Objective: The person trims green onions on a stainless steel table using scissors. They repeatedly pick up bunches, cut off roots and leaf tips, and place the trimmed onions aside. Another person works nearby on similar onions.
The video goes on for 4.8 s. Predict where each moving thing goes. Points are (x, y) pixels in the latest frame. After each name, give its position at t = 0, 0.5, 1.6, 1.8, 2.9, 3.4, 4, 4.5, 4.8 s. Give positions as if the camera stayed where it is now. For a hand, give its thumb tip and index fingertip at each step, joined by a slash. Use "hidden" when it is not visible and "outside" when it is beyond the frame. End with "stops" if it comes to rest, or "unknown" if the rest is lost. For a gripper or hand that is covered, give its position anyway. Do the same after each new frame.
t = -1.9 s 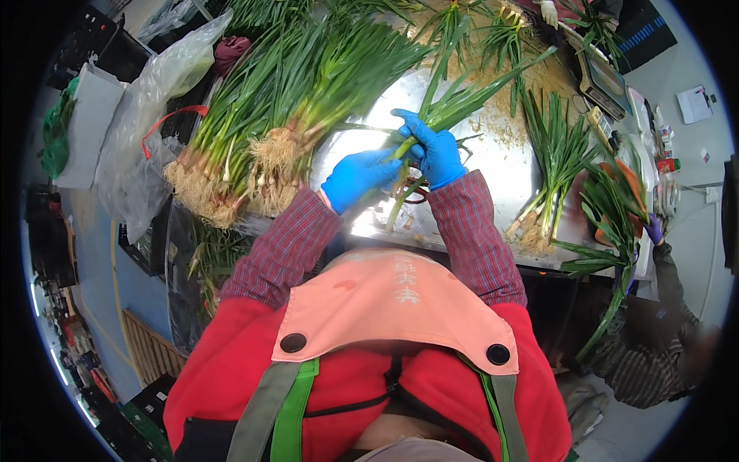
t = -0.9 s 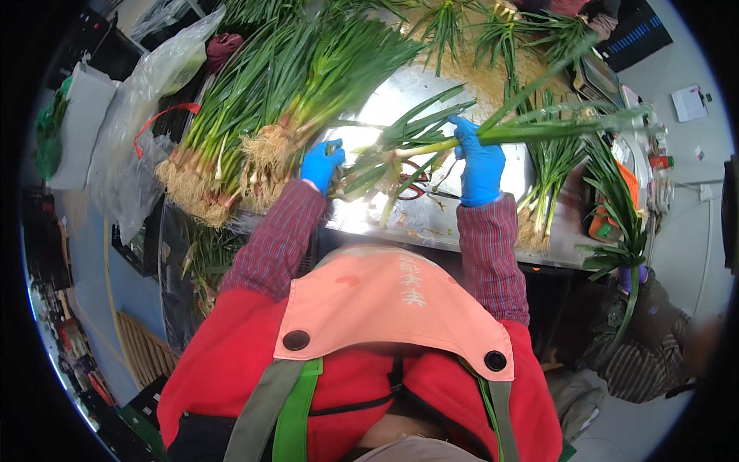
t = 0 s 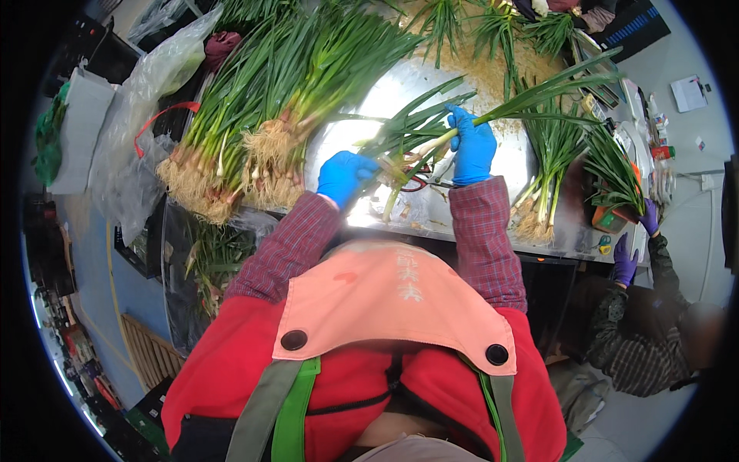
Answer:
green onion with slim white stem: (483, 119) (478, 117) (509, 117) (537, 156) hidden hidden hidden hidden hidden
thick green onion with broad leaves: hidden hidden hidden hidden (308, 91) (352, 105) (401, 102) (455, 113) (485, 121)
left hand: (366, 167)/(373, 160) (423, 171)/(414, 136) (389, 173)/(394, 149) (345, 136)/(342, 124) (321, 124)/(306, 122) (352, 140)/(339, 132) (373, 98)/(390, 112) (366, 111)/(375, 123) (348, 141)/(350, 156)
right hand: (456, 111)/(449, 108) (445, 109)/(444, 117) (483, 134)/(490, 145) (520, 165)/(530, 172) (371, 147)/(367, 148) (356, 98)/(362, 115) (398, 103)/(394, 108) (452, 109)/(447, 109) (486, 108)/(480, 108)

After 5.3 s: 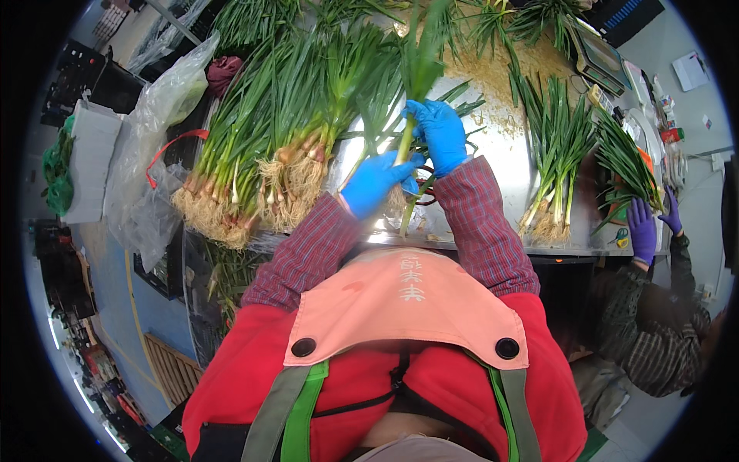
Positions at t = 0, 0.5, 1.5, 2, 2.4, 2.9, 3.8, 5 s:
thick green onion with broad leaves: (413, 104) (386, 130) (391, 96) (400, 100) (399, 95) (390, 102) (378, 111) (354, 108)
left hand: (413, 167)/(416, 164) (369, 138)/(408, 169) (406, 109)/(419, 104) (408, 114)/(426, 109) (410, 111)/(419, 106) (411, 109)/(416, 110) (407, 117)/(404, 120) (385, 102)/(383, 106)
right hand: (411, 111)/(410, 114) (383, 177)/(395, 162) (420, 173)/(439, 144) (400, 174)/(404, 172) (397, 176)/(411, 181) (402, 173)/(427, 135) (413, 164)/(411, 163) (447, 163)/(439, 157)

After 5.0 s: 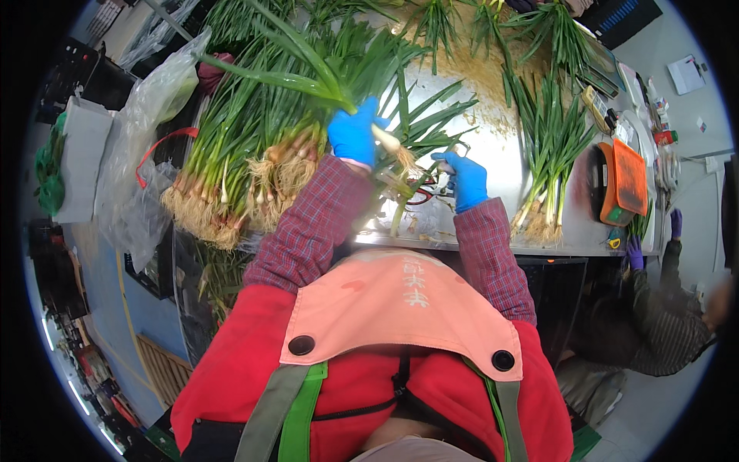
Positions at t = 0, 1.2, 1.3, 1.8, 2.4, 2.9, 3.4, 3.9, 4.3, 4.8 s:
thick green onion with broad leaves: (345, 106) (395, 135) (394, 133) (392, 130) (385, 127) (372, 120) (345, 114) (351, 134) (368, 129) (358, 125)
left hand: (377, 101)/(375, 105) (403, 155)/(409, 148) (399, 154)/(405, 146) (394, 141)/(391, 149) (389, 133)/(393, 150) (367, 145)/(370, 118) (350, 151)/(340, 115) (360, 160)/(356, 148) (381, 152)/(376, 156) (372, 137)/(371, 138)
right hand: (439, 163)/(431, 157) (412, 123)/(426, 89) (407, 136)/(414, 106) (402, 170)/(410, 156) (387, 149)/(392, 147) (398, 142)/(394, 121) (391, 126)/(364, 106) (421, 127)/(416, 98) (388, 141)/(392, 138) (388, 142)/(384, 138)

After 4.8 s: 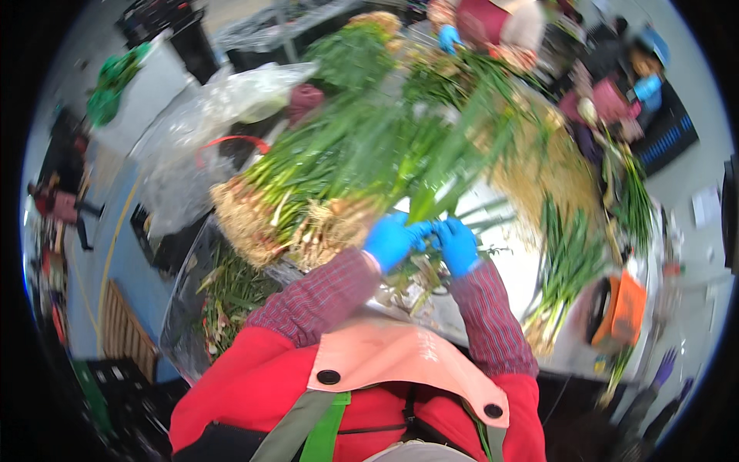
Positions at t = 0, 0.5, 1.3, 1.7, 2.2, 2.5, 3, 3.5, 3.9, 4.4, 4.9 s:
thick green onion with broad leaves: (418, 211) (408, 211) (367, 262) (426, 255) (372, 252) (430, 216) (576, 286) (556, 287) hidden hidden hidden
long slender green onion: hidden hidden hidden hidden hidden hidden hidden hidden (404, 200) (424, 207) (432, 188)
left hand: (430, 227)/(427, 227) (417, 225)/(417, 226) (367, 272)/(360, 281) (435, 273)/(430, 269) (372, 270)/(370, 266) (445, 232)/(450, 229) (453, 253)/(459, 254) (382, 218)/(368, 210) (393, 219)/(378, 217) (350, 197)/(344, 190) (396, 233)/(395, 203)
right hand: (436, 234)/(433, 229) (440, 207)/(468, 188) (595, 232)/(590, 216) (459, 226)/(449, 216) (575, 269)/(575, 258) (446, 259)/(472, 229) (564, 298)/(565, 294) (540, 291)/(542, 284) (455, 248)/(449, 244) (415, 214)/(415, 221) (407, 210)/(405, 218)

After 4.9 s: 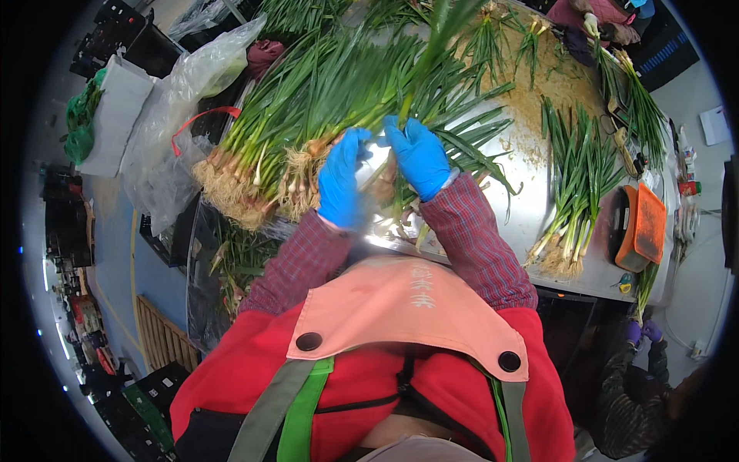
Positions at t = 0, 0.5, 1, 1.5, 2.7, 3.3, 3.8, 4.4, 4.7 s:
long slender green onion: (406, 104) (352, 115) (336, 104) (374, 99) (375, 87) (375, 86) (408, 125) (416, 125) (420, 133)
left hand: (376, 160)/(367, 128) (363, 110)/(372, 113) (345, 92)/(351, 94) (395, 100)/(408, 100) (411, 111)/(416, 106) (421, 120)/(426, 117) (430, 141)/(443, 141) (422, 151)/(430, 141) (412, 167)/(415, 166)
right hand: (382, 133)/(384, 143) (410, 160)/(408, 145) (459, 184)/(483, 170) (411, 166)/(416, 143) (419, 171)/(419, 174) (436, 178)/(440, 176) (419, 173)/(412, 176) (430, 154)/(424, 153) (410, 164)/(416, 159)

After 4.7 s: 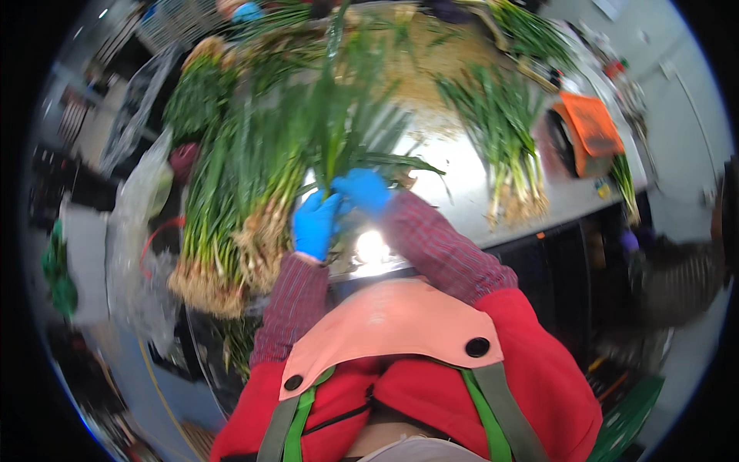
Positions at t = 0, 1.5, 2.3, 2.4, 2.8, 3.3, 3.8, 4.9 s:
long slender green onion: (329, 167) (399, 186) (510, 148) (511, 149) (507, 145) hidden hidden hidden
green onion with pinkish stem base: hidden (355, 160) (355, 160) (355, 160) (355, 160) (318, 175) (315, 159) (244, 169)
left hand: (335, 200)/(338, 198) (227, 146)/(230, 136) (280, 188)/(285, 183) (277, 195)/(282, 189) (273, 210)/(278, 206) (314, 212)/(313, 214) (325, 196)/(318, 202) (251, 156)/(261, 153)
right hand: (332, 198)/(337, 191) (474, 216)/(483, 215) (507, 168)/(506, 176) (508, 171)/(511, 175) (496, 161)/(501, 165) (463, 155)/(467, 151) (353, 174)/(350, 183) (362, 208)/(359, 213)

